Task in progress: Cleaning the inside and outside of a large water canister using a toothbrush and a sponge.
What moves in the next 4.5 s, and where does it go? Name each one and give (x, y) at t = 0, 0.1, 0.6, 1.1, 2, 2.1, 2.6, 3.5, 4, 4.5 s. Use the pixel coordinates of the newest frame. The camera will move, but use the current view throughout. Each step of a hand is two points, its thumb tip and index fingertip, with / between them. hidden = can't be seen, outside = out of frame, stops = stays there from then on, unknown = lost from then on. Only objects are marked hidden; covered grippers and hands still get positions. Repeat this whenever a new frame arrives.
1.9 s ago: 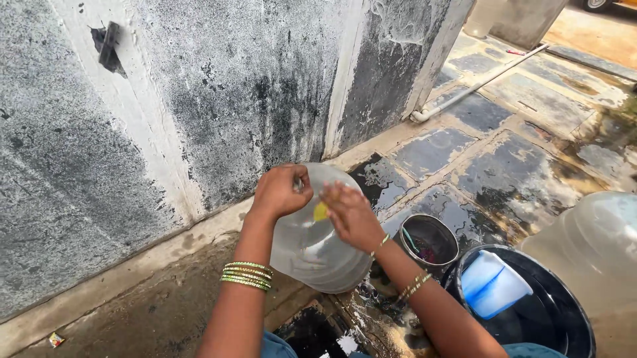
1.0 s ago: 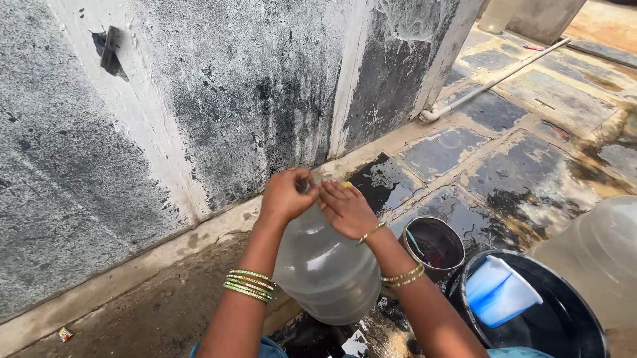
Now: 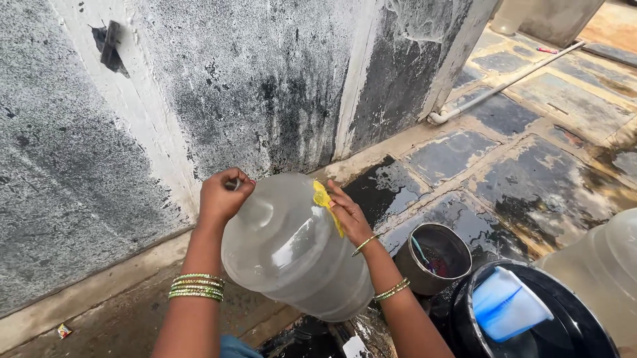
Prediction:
yellow sponge: (324, 202) (324, 200) (313, 194) (326, 201) (371, 259) (371, 255) (372, 237) (324, 206) (286, 221) (296, 226)
left hand: (254, 184)/(248, 185) (253, 185)/(247, 186) (255, 185)/(249, 188) (260, 187)/(240, 180) (246, 189)/(234, 184) (244, 188)/(232, 184) (239, 190)/(225, 190) (248, 184)/(235, 183) (246, 186)/(234, 183) (242, 187)/(232, 183)
right hand: (335, 200)/(328, 190) (333, 203)/(324, 195) (331, 206)/(318, 190) (342, 210)/(335, 193) (368, 254)/(358, 256) (370, 264)/(357, 267) (376, 239)/(374, 238) (336, 215)/(332, 197) (287, 234)/(282, 210) (305, 240)/(310, 211)

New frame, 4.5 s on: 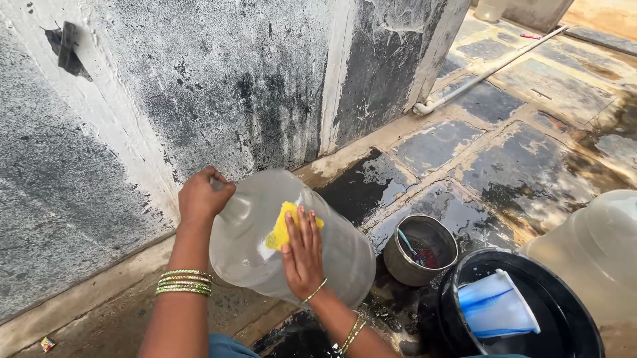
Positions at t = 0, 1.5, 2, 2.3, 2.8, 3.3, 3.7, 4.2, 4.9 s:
large translucent water canister: (291, 238) (293, 235) (298, 238) (303, 232) (307, 232) (302, 239) (309, 233) (302, 230) (306, 227)
yellow sponge: (289, 225) (378, 249) (363, 228) (319, 214) (330, 205) (295, 179) (286, 220) (304, 230) (324, 219)
left hand: (232, 188)/(222, 184) (220, 192)/(204, 192) (239, 200)/(205, 205) (246, 194)/(206, 198) (259, 191)/(239, 184) (270, 186)/(252, 177) (269, 185)/(254, 176) (253, 186)/(236, 178) (246, 190)/(229, 185)
right hand: (298, 238)/(303, 209) (375, 249)/(377, 246) (371, 230)/(369, 222) (330, 221)/(330, 206) (339, 214)/(340, 195) (296, 185)/(293, 168) (294, 226)/(290, 198) (316, 240)/(324, 210) (333, 228)/(338, 204)

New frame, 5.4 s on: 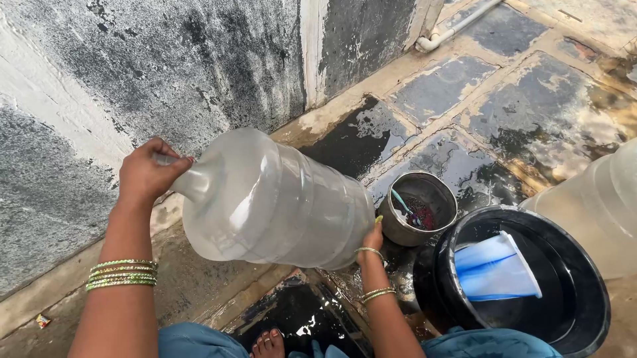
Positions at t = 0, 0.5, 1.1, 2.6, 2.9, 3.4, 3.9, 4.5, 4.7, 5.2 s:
large translucent water canister: (276, 202) (272, 201) (273, 212) (265, 204) (267, 205) (266, 214) (263, 209) (263, 204) (266, 200) (271, 196)
yellow sponge: (378, 221) (278, 203) (378, 222) (333, 188) (236, 217) (251, 165) (294, 152) (317, 190) (358, 203) (342, 222)
left hand: (190, 166)/(174, 163) (195, 163)/(181, 160) (197, 163)/(173, 158) (204, 160)/(186, 153) (206, 154)/(192, 149) (215, 152)/(198, 144) (200, 161)/(187, 156) (196, 158)/(186, 153) stops
right hand: (374, 220)/(365, 219) (287, 214)/(299, 185) (379, 220)/(367, 216) (333, 189)/(334, 171) (230, 222)/(226, 190) (235, 181)/(238, 147) (295, 173)/(294, 150) (322, 193)/(325, 169) (355, 199)/(359, 184) (341, 225)/(353, 204)

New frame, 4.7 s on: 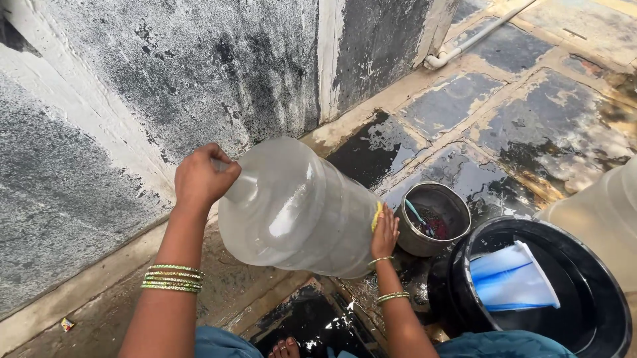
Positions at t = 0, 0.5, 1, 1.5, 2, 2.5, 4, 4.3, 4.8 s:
yellow sponge: (377, 216) (364, 233) (390, 228) (315, 206) (312, 199) (368, 218) (347, 175) (305, 244) (355, 219)
left hand: (234, 169)/(225, 165) (234, 170)/(225, 165) (217, 169)/(202, 171) (228, 176)/(208, 172) (238, 173)/(221, 167) (244, 170)/(225, 165) (259, 158)/(245, 154) (251, 156)/(239, 153) (241, 159)/(228, 157)
right hand: (375, 212)/(378, 198) (363, 236)/(374, 216) (395, 230)/(380, 224) (326, 208)/(331, 185) (321, 203)/(332, 183) (361, 224)/(368, 208) (340, 187)/(340, 167) (303, 245)/(325, 215) (355, 221)/(368, 204)

